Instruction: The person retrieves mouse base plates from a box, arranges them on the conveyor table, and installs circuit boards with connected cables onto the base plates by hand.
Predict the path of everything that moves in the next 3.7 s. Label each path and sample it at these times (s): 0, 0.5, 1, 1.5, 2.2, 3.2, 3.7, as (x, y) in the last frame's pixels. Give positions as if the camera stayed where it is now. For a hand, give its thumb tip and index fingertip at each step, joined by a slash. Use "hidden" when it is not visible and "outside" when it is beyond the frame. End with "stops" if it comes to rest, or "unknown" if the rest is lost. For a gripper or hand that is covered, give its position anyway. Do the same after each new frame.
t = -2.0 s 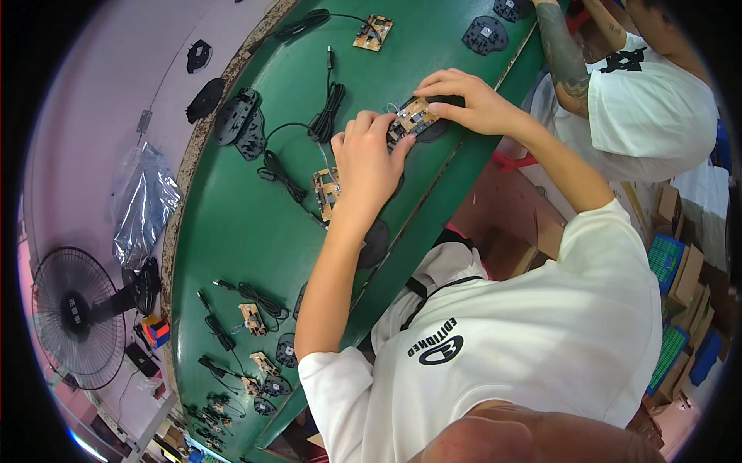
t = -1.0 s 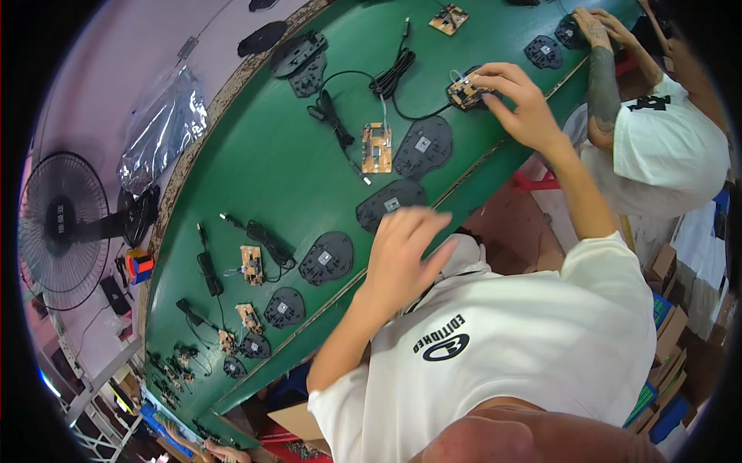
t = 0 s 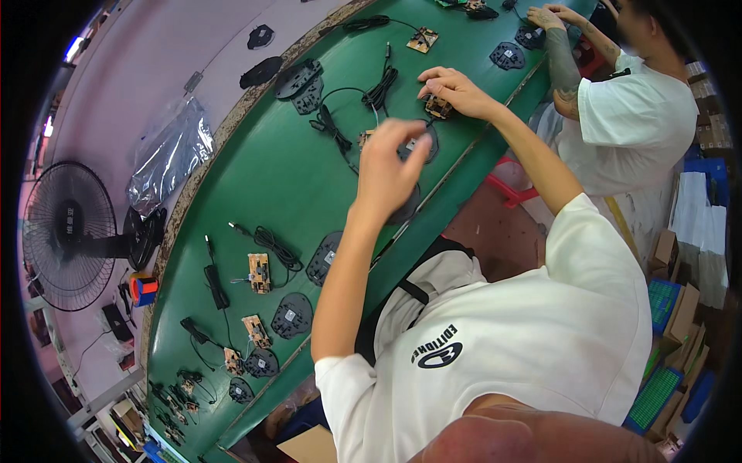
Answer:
tan circuit board with black cable: (438, 106) (442, 103) (464, 100) stops
black mouse base plate: (442, 113) (446, 111) (477, 103) stops
tan circuit board with black cable: (366, 140) (366, 140) (366, 140) (322, 167) (310, 158) (240, 259) (240, 259)
tan circuit board with black cable: (422, 41) (422, 41) (422, 41) (409, 36) hidden (337, 156) (374, 143)
left hand: (426, 139)/(421, 128) (417, 98)/(411, 98) (369, 121)/(353, 97) (286, 149)/(279, 139) (323, 165)/(306, 135) (318, 172)/(290, 148) (298, 197)/(274, 175)
right hand: (427, 86)/(423, 95) (428, 103)/(424, 88) (421, 42)/(429, 17) (400, 33)/(419, 23) outside (345, 149)/(324, 136) (361, 114)/(357, 120)

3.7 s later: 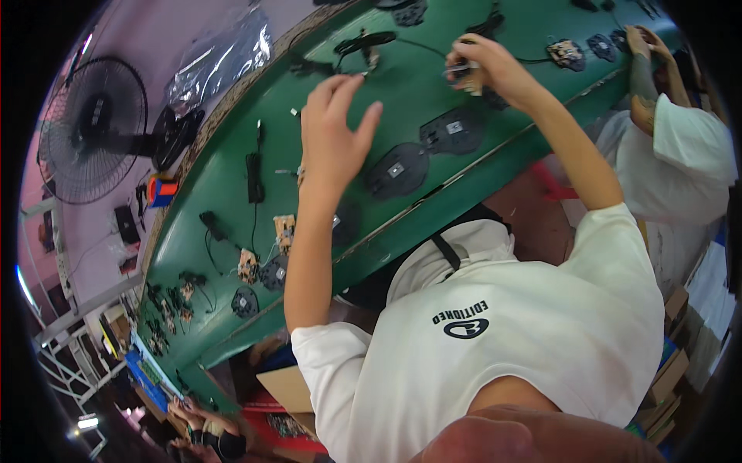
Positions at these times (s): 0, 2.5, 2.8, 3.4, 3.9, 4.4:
tan circuit board with black cable: (466, 72) (411, 42) stops
tan circuit board with black cable: hidden hidden hidden outside (426, 106) (443, 167)
left hand: (370, 103)/(352, 74) (287, 266)/(282, 259) (290, 263)/(284, 257) (341, 77)/(352, 74) (366, 120)/(366, 111) (375, 157)/(374, 153)
right hand: (455, 44)/(448, 50) (224, 55)/(256, 36) (180, 71)/(221, 44) (297, 32)/outside (428, 123)/(405, 105) (453, 161)/(441, 156)

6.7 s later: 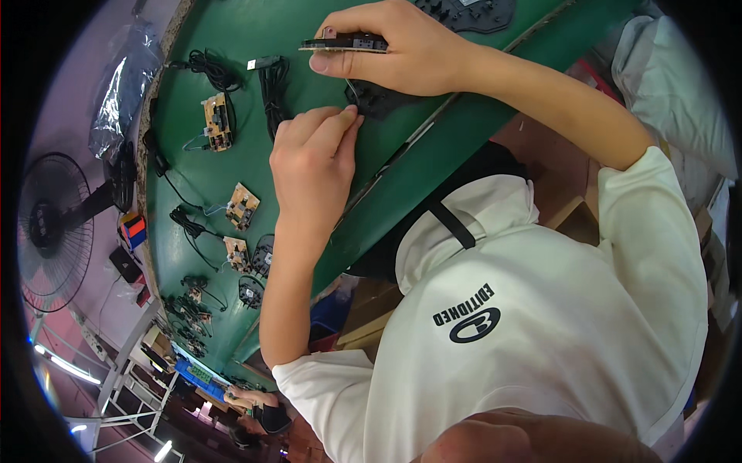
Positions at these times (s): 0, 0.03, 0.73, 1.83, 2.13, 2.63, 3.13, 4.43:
tan circuit board with black cable: (343, 44) (344, 44) (355, 34) (325, 56) (320, 51) (311, 48) (356, 26) (400, 48)
black mouse base plate: (383, 97) (382, 98) (394, 88) (409, 78) (412, 73) (402, 72) (405, 56) (409, 53)
left hand: (352, 122)/(351, 111) (353, 121)/(352, 110) (357, 142)/(364, 107) (362, 103)/(367, 85) (365, 99)/(369, 73) (365, 95)/(363, 61) (369, 88)/(368, 57) (388, 95)/(362, 53)
right hand: (318, 61)/(340, 50) (320, 60)/(342, 49) (340, 58)/(350, 48) (349, 48)/(340, 44) (349, 45)/(336, 42) (334, 61)/(345, 41) (369, 10)/(379, 25) (461, 37)/(404, 7)

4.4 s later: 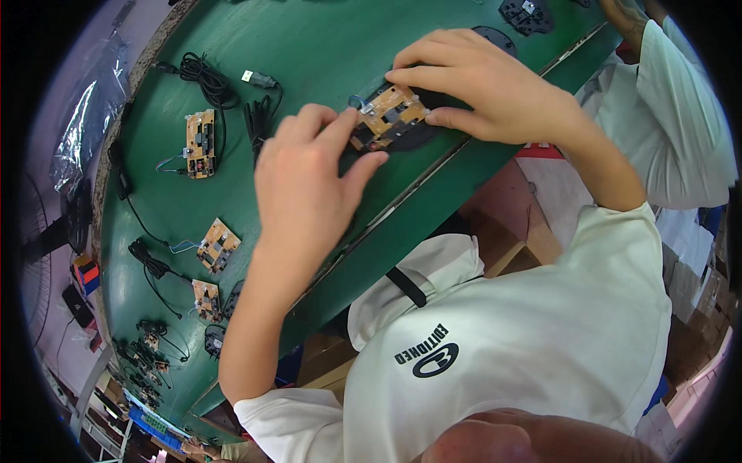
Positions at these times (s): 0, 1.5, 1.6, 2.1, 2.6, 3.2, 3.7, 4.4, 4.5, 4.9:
tan circuit board with black cable: (388, 117) (393, 107) (395, 107) (400, 102) (398, 104) (404, 103) (405, 101) (403, 96) (404, 92) (414, 76)
black mouse base plate: (403, 128) (411, 121) (413, 121) (418, 116) (415, 119) (420, 119) (422, 116) (418, 110) (419, 107) (431, 85)
left hand: (372, 159)/(354, 117) (382, 139)/(368, 106) (384, 137)/(370, 104) (390, 133)/(377, 103) (392, 142)/(369, 101) (391, 144)/(359, 88) (399, 140)/(377, 99) (386, 155)/(374, 122) (392, 152)/(379, 118) (310, 198)/(283, 162)
right hand: (439, 110)/(399, 79) (417, 99)/(407, 87) (418, 95)/(410, 84) (424, 92)/(418, 81) (438, 104)/(413, 82) (453, 105)/(425, 69) (446, 101)/(420, 81) (448, 105)/(423, 84) (450, 101)/(424, 82) (477, 87)/(451, 57)

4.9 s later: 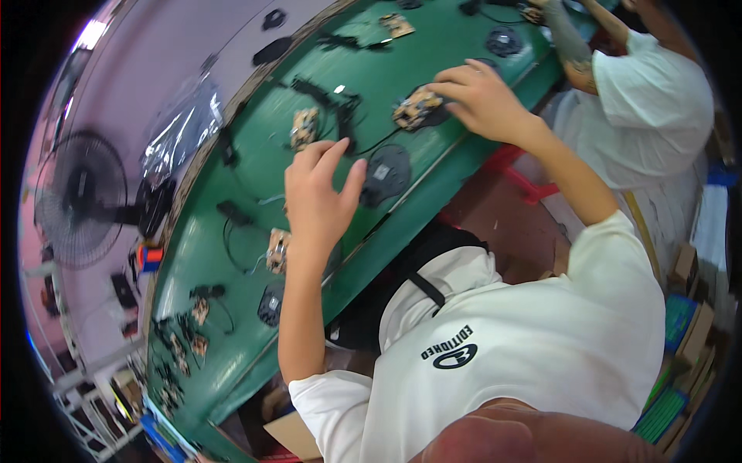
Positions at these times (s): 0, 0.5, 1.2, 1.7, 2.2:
black mouse base plate: (430, 115) (441, 101) stops
black mouse base plate: (272, 51) (268, 53) (262, 56) (220, 110) (227, 331)
left hand: (360, 165)/(345, 145) (244, 341)/(234, 336) (273, 355)/(252, 353) (255, 344)/(231, 343) (227, 336)/(215, 336)
right hand: (453, 104)/(432, 89) (381, 202)/(360, 197) (263, 64)/(259, 49) (233, 122)/(213, 95) outside

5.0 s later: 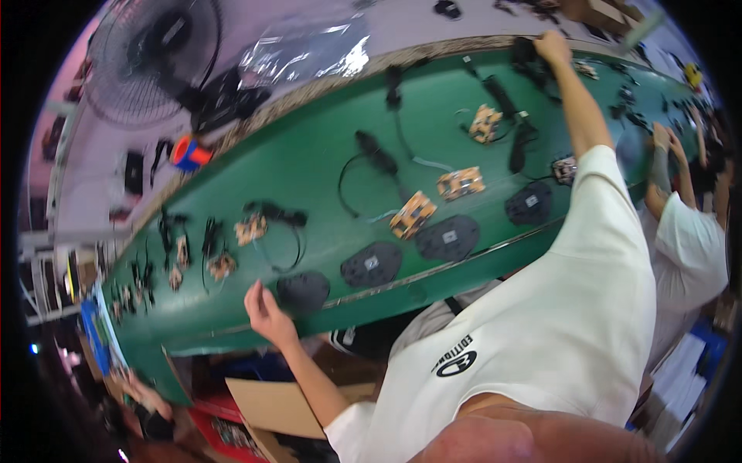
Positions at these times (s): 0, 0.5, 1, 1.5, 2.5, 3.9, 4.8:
tan circuit board with black cable: (556, 94) (546, 106) (525, 130) (516, 122) (507, 105) (581, 103) (581, 103)
black mouse base plate: (536, 69) (503, 5) (456, 91) (253, 278) (270, 293) stops
black mouse base plate: (524, 52) outside (439, 51) (449, 257) (225, 309) stops
left hand: (264, 290)/(259, 281) (275, 253)/(270, 242) (394, 173)/(354, 127) (244, 291)/(230, 282) (205, 310)/(201, 305) (199, 318)/(198, 313) (197, 324)/(197, 320)
right hand: (536, 40)/(540, 38) outside (462, 61)/(453, 49) (449, 235)/(442, 231) (485, 79)/(491, 85) (479, 77)/(485, 58) (435, 31)/(446, 28)

